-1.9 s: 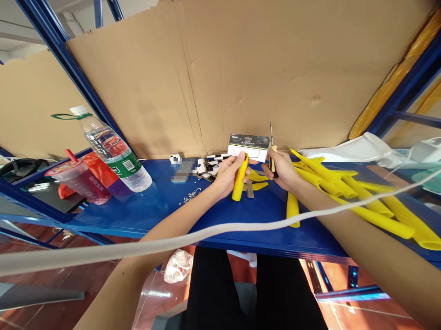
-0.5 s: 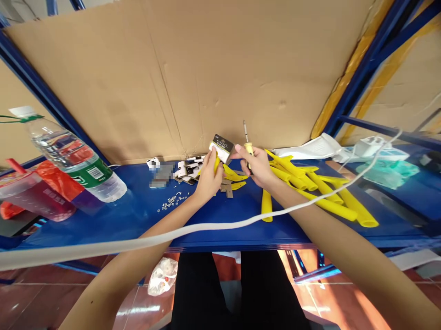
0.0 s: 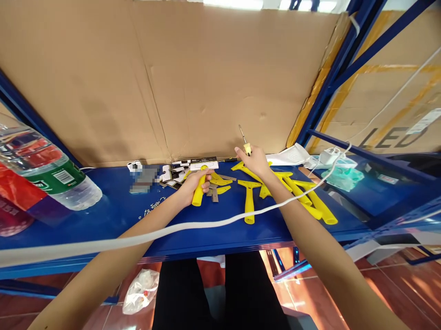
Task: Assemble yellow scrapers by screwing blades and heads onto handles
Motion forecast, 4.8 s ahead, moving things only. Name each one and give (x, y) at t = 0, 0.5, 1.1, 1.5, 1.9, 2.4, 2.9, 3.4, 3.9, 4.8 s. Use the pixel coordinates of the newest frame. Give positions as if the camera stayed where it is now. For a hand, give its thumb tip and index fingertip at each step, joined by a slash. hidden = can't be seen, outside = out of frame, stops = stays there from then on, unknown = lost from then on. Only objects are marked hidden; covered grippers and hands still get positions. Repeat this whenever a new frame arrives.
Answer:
yellow scraper with black-and-white card sleeve: (201, 181) (209, 183) (88, 210) (82, 215) (87, 215) stops
yellow and black screwdriver: (247, 149) (258, 158) (252, 147) (248, 148) (239, 157) (238, 159) (233, 164) (227, 168) (221, 173) (221, 174)
yellow T-shaped scraper handle: (251, 172) (261, 169) (249, 149) (238, 158) (227, 165) (224, 165) (219, 172) (215, 179) (215, 188) (222, 198)
thin metal scraper blade: hidden hidden hidden hidden hidden hidden hidden (187, 155) (197, 166) (202, 177)
left hand: (211, 168)/(213, 171) (217, 166)/(221, 175) (121, 196)/(104, 199) (102, 209)/(91, 208) (144, 186)/(142, 185) (205, 184)/(206, 186) (199, 182)/(203, 182) (189, 157)/(187, 157) (199, 165)/(196, 167) (211, 174)/(203, 176)
right hand: (234, 148)/(241, 156) (260, 166)/(260, 161) (249, 156)/(252, 154) (229, 147)/(244, 155) (220, 155)/(234, 163) (219, 156)/(234, 164) (213, 164)/(230, 169) (208, 170)/(223, 172) (202, 181)/(218, 180) (207, 169)/(211, 178)

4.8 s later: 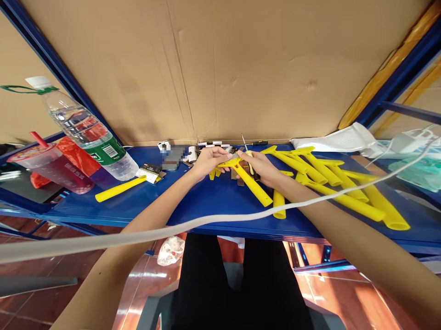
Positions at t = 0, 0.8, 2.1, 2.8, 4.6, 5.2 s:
yellow and black screwdriver: (249, 156) (260, 148) (259, 150) (257, 150) (252, 153) (252, 153)
thin metal scraper blade: (228, 159) (237, 146) (237, 148) (235, 149) hidden hidden
flat yellow scraper head plate: hidden hidden (215, 157) (218, 134) (230, 152) (231, 153)
right hand: (234, 150)/(237, 160) (246, 146)/(251, 150) (246, 146)/(250, 151) (244, 146)/(248, 151) (237, 153)/(239, 156) (236, 152)/(240, 157)

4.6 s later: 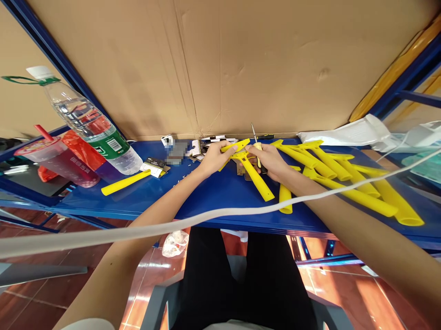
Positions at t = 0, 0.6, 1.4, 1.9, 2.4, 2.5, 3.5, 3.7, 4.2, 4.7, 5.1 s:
yellow T-shaped scraper handle: (254, 175) (255, 175) (253, 175) (252, 177) (250, 177) (250, 177) (265, 169) (263, 171) (263, 171) (261, 170) (259, 169)
left hand: (241, 145)/(234, 153) (241, 149)/(237, 145) (242, 151)/(240, 147) (243, 155)/(243, 151) (242, 155)/(240, 152) (242, 155)/(240, 152) (246, 157)/(247, 150) (246, 156)/(247, 149) (245, 153)/(248, 148) (244, 146)/(239, 145) (239, 144)/(235, 143)

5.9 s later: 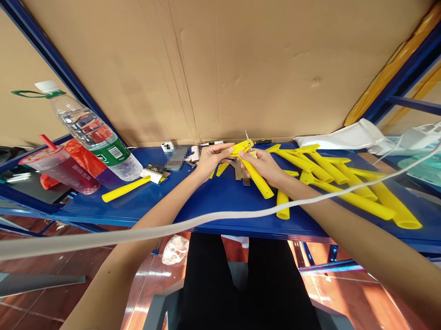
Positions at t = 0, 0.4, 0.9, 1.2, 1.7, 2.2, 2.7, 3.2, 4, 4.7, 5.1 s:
yellow and black screwdriver: (250, 144) (250, 144) (250, 147) (246, 150) (245, 149) (244, 150) (246, 151) (247, 148) (255, 142) (258, 146) (270, 147)
yellow T-shaped scraper handle: (254, 174) (254, 174) (258, 176) (257, 177) (255, 177) (254, 179) (255, 179) (256, 178) (258, 177) (257, 177) (259, 167)
thin metal scraper blade: hidden hidden hidden hidden hidden hidden hidden hidden hidden (245, 140) (253, 131)
flat yellow scraper head plate: (240, 147) (239, 146) (240, 151) (237, 154) (234, 153) (236, 154) (238, 153) (238, 153) (242, 147) (246, 146) (255, 138)
left hand: (237, 150)/(234, 145) (238, 152)/(236, 147) (239, 153)/(237, 151) (238, 153)/(233, 156) (237, 152)/(230, 149) (237, 153)/(232, 148) (239, 153)/(234, 147) (238, 150)/(236, 149) (238, 147)/(235, 148) (238, 146)/(236, 143) (206, 157)/(204, 157)
right hand: (235, 151)/(241, 159) (235, 151)/(240, 159) (233, 153)/(240, 163) (230, 157)/(238, 166) (229, 159)/(239, 165) (230, 159)/(240, 168) (231, 158)/(241, 167) (232, 157)/(242, 168) (238, 151)/(243, 161) (239, 149)/(246, 162) (247, 139)/(254, 154)

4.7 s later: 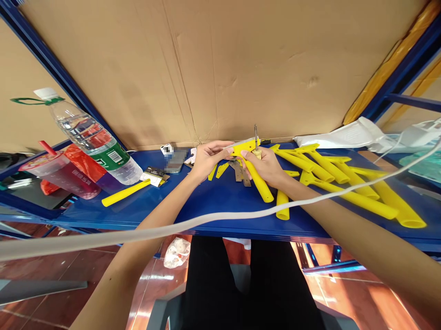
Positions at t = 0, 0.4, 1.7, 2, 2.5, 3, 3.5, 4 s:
yellow and black screwdriver: (257, 147) (269, 147) (240, 162) (239, 163) (242, 157) (251, 148) (247, 151) (239, 161)
yellow T-shaped scraper handle: (256, 178) (259, 168) (254, 187) (254, 188) (254, 184) (255, 176) (256, 179) (254, 187)
thin metal scraper blade: (244, 141) (251, 132) hidden hidden hidden hidden hidden hidden
flat yellow scraper head plate: (245, 147) (253, 139) (230, 165) (229, 167) (230, 162) (238, 152) (235, 156) (227, 171)
left hand: (237, 148)/(235, 144) (205, 159)/(203, 159) (228, 175)/(223, 173) (228, 177)/(222, 168) (220, 167)/(218, 162) (203, 184)/(200, 182) (207, 179)/(203, 177) (235, 168)/(229, 166)
right hand: (237, 150)/(245, 163) (245, 141)/(253, 155) (229, 169)/(231, 179) (228, 171)/(232, 181) (230, 164)/(231, 173) (237, 153)/(238, 162) (234, 158)/(235, 166) (227, 170)/(230, 179)

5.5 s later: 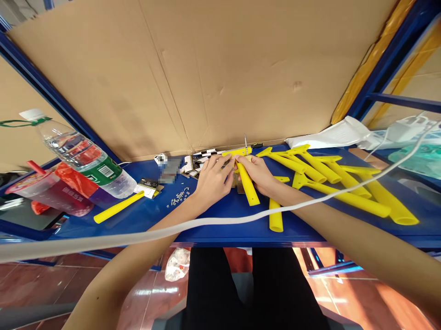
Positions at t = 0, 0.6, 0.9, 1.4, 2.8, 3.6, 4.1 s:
yellow and black screwdriver: (247, 154) (246, 156) (245, 157) (248, 156) (224, 176) (216, 179) (216, 179)
yellow T-shaped scraper handle: (245, 180) (246, 183) (244, 182) (239, 177) (169, 153) (178, 159) (179, 160)
thin metal scraper blade: hidden hidden hidden (240, 143) (178, 121) (182, 134) (185, 134)
flat yellow scraper head plate: (238, 153) (236, 152) (237, 152) (239, 148) (178, 127) (183, 139) (185, 139)
left hand: (230, 170)/(236, 160) (244, 178)/(242, 154) (249, 183)/(244, 153) (244, 181)/(245, 151) (173, 158)/(178, 134) (181, 160)/(176, 134) (184, 161)/(180, 135)
right hand: (231, 155)/(236, 164) (232, 155)/(244, 165) (235, 156)/(244, 166) (236, 154)/(247, 165) (221, 180)/(222, 177) (218, 181)/(220, 174) (217, 181)/(220, 174)

